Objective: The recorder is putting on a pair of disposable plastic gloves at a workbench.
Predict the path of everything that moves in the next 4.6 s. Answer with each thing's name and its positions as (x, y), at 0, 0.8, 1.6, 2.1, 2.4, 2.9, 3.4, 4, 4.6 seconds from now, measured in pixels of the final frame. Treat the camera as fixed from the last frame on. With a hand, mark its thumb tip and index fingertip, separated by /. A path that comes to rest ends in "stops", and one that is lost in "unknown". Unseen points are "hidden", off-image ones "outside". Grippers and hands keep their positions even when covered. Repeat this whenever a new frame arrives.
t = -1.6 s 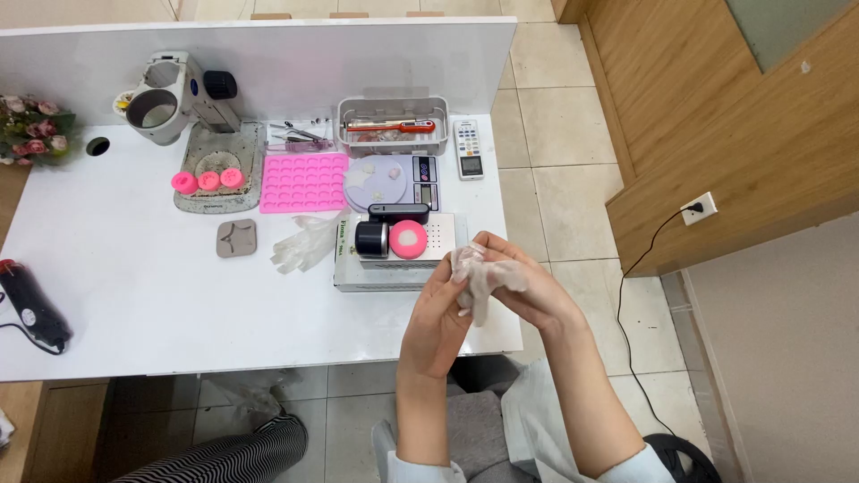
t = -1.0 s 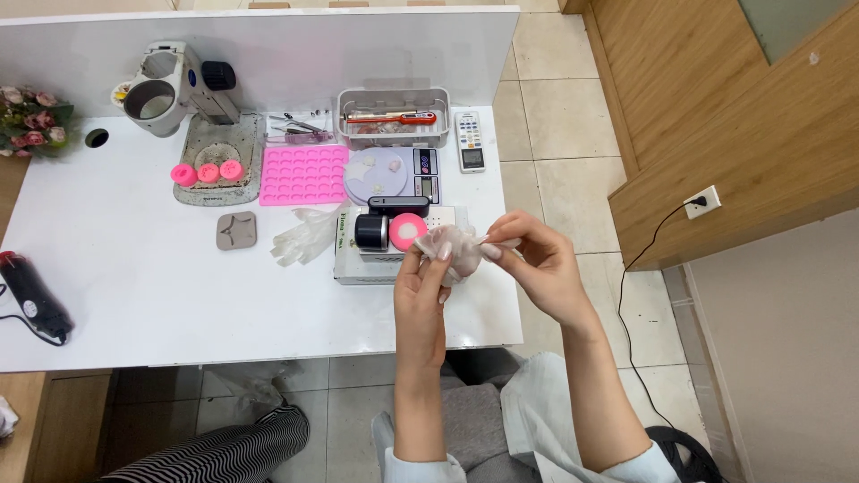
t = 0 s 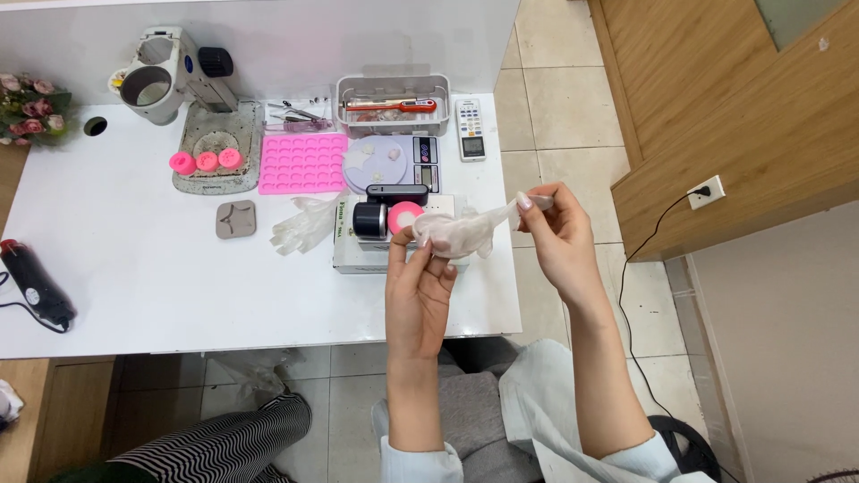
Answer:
translucent disposable glove: (463, 233) (496, 274) (464, 231) (475, 245) (491, 253) (503, 238) (501, 249) (509, 264) (538, 257)
left hand: (422, 246)/(414, 226) (483, 282)/(464, 241) (404, 249)/(405, 229) (415, 247)/(420, 221) (471, 275)/(440, 215) (446, 261)/(436, 251) (448, 294)/(450, 266) (464, 279)/(450, 250) (467, 280)/(464, 272)
right hand: (522, 199)/(523, 204) (537, 196)/(535, 204) (555, 188)/(548, 181) (545, 181)/(541, 180) (565, 176)/(554, 179) (584, 155)/(575, 157) (558, 162)/(550, 162) (567, 173)/(558, 180) (612, 175)/(600, 179)

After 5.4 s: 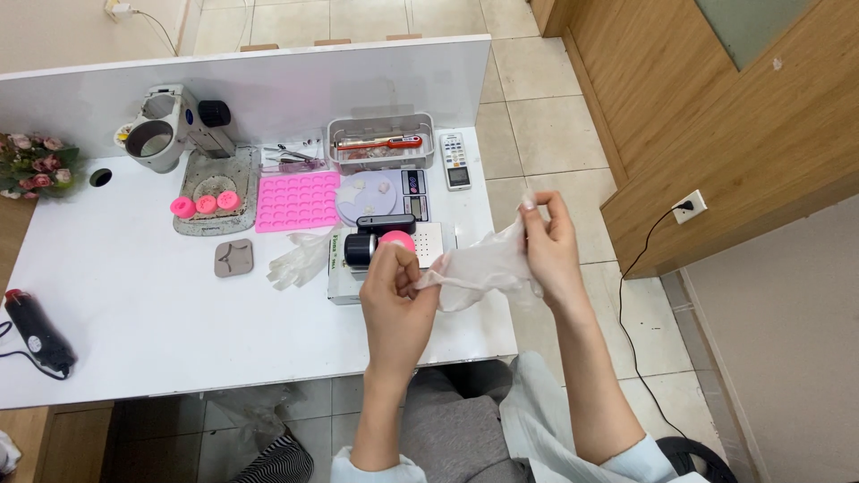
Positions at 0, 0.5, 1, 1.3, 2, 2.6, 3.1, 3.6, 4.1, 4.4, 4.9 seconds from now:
translucent disposable glove: (486, 268) (444, 271) (418, 243) (435, 242) (427, 254) (406, 237) (394, 211) (371, 140) (372, 112) (388, 111) (355, 136)
left hand: (438, 267)/(412, 278) (422, 257)/(402, 257) (412, 214)/(388, 224) (453, 276)/(418, 216) (414, 280)/(413, 253) (403, 268)/(398, 207) (362, 147)/(367, 162) (328, 114)/(341, 101) (322, 61)/(315, 59) (348, 54)/(345, 39) (317, 64)/(349, 59)
right hand: (526, 201)/(521, 208) (469, 247)/(479, 229) (468, 237)/(451, 230) (465, 231)/(444, 218) (463, 243)/(469, 247) (442, 212)/(432, 206) (411, 147)/(414, 156) (390, 104)/(393, 91) (394, 54)/(374, 64) (394, 30)/(370, 37) (399, 126)/(402, 98)

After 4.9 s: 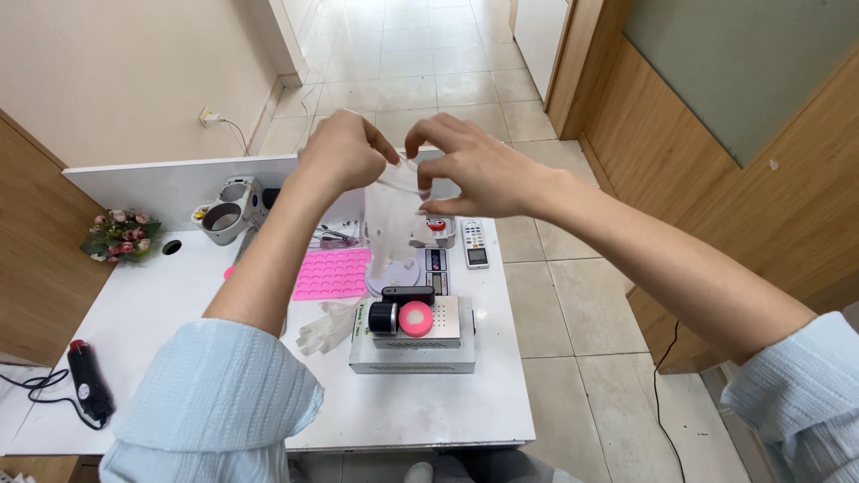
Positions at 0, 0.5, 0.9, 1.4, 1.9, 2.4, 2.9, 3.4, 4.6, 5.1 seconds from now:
translucent disposable glove: (393, 217) (449, 258) (448, 248) (428, 270) (427, 271) (441, 263) (457, 265) (444, 250) (463, 263) (483, 258)
left hand: (369, 165)/(392, 161) (416, 202)/(412, 220) (429, 206)/(410, 198) (435, 193)/(425, 217) (413, 164)/(424, 235) (410, 190)/(425, 195) (380, 178)/(389, 139) (434, 259)/(438, 226) (437, 299)/(435, 264) (435, 277)/(428, 255)
right hand: (427, 210)/(431, 190) (459, 184)/(454, 199) (492, 170)/(482, 194) (463, 211)/(472, 221) (487, 183)/(459, 221) (490, 181)/(474, 216) (460, 153)/(443, 160) (459, 181)/(457, 197) (507, 183)/(498, 189) (546, 186)/(532, 187)

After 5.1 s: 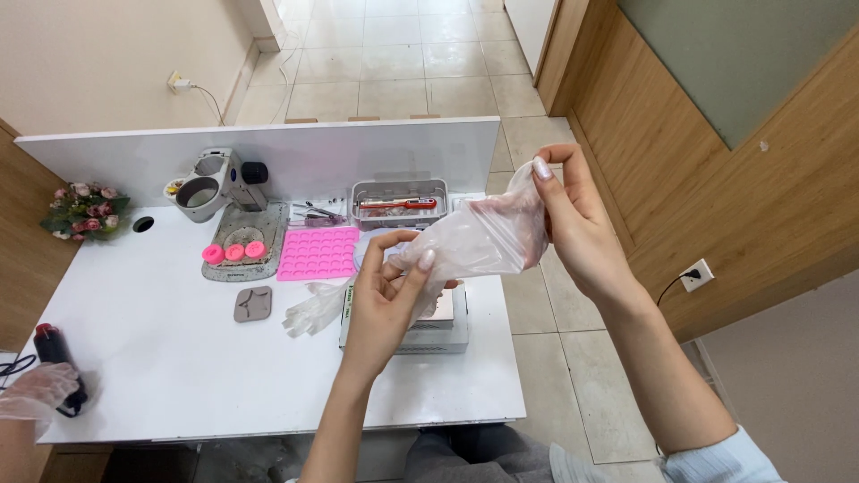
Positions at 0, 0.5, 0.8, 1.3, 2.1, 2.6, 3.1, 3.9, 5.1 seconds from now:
translucent disposable glove: (476, 241) (493, 261) (496, 270) (499, 274) (450, 343) (469, 306) (433, 306) (504, 306) (553, 300)
left hand: (426, 261)/(419, 237) (420, 245)/(420, 237) (435, 241)/(427, 240) (405, 265)/(434, 255) (504, 357)/(482, 332) (494, 334)/(472, 323) (478, 302)/(471, 310) (542, 323)/(535, 326) (560, 373)/(562, 359)
right hand: (545, 167)/(529, 167) (565, 182)/(554, 182) (571, 188)/(567, 185) (556, 201)/(551, 204) (493, 308)/(494, 317) (490, 321)/(478, 307) (492, 313)/(480, 295) (538, 325)/(530, 332) (554, 293)/(555, 283)

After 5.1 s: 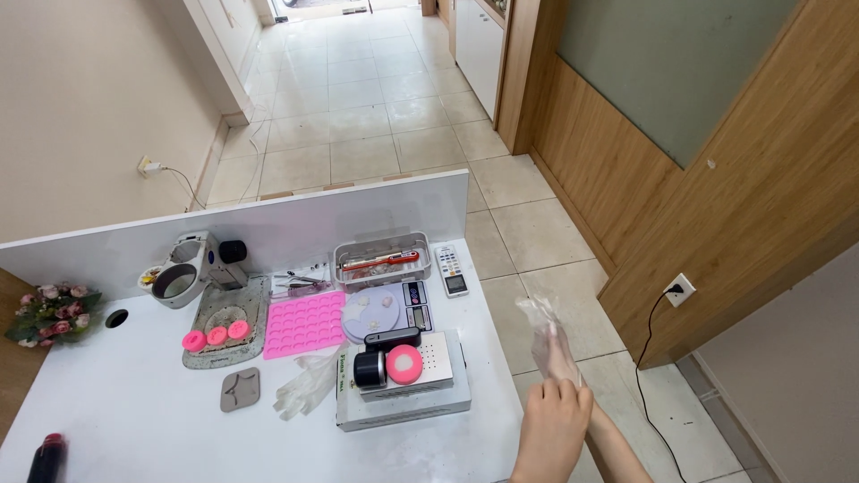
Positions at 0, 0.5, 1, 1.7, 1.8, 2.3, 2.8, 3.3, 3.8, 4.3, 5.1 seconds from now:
translucent disposable glove: (550, 338) (555, 316) (552, 314) (529, 400) (516, 404) (517, 396) (521, 397) (533, 345) (533, 315) (575, 320) (553, 354)
right hand: (550, 330)/(549, 318) (534, 305)/(550, 268) (572, 303)/(509, 271) (535, 347)/(478, 351) (532, 351)/(470, 358) (567, 368)/(485, 352) (563, 360)/(491, 334) (573, 317)/(518, 280) (556, 304)/(521, 280) (597, 293)/(584, 268) (560, 319)/(537, 323)

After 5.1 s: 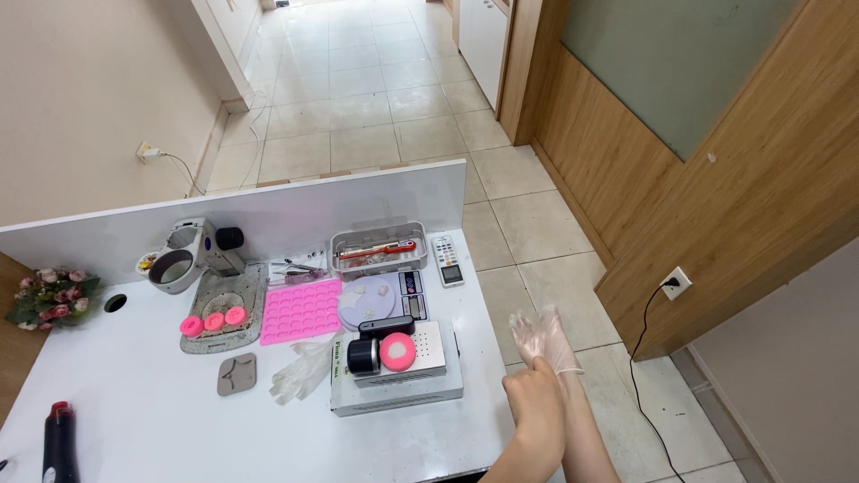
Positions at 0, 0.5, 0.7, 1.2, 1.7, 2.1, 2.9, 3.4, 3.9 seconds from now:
translucent disposable glove: (544, 341) (571, 354) (588, 347) (606, 315) (558, 316) (574, 334) (580, 340) (592, 332) (592, 330)
left hand: (539, 393)/(530, 376) (569, 438)/(565, 417) (570, 411)/(569, 404) (568, 397)/(556, 371) (526, 372)/(534, 356) (539, 426)/(537, 382) (555, 439)/(548, 443) (567, 421)/(560, 418) (563, 421)/(555, 409)
right hand: (551, 307)/(530, 311) (589, 310)/(580, 295) (636, 304)/(602, 276) (671, 283)/(625, 228) (601, 269)/(571, 230) (611, 283)/(585, 249) (644, 296)/(608, 251) (691, 302)/(643, 231) (683, 313)/(653, 254)

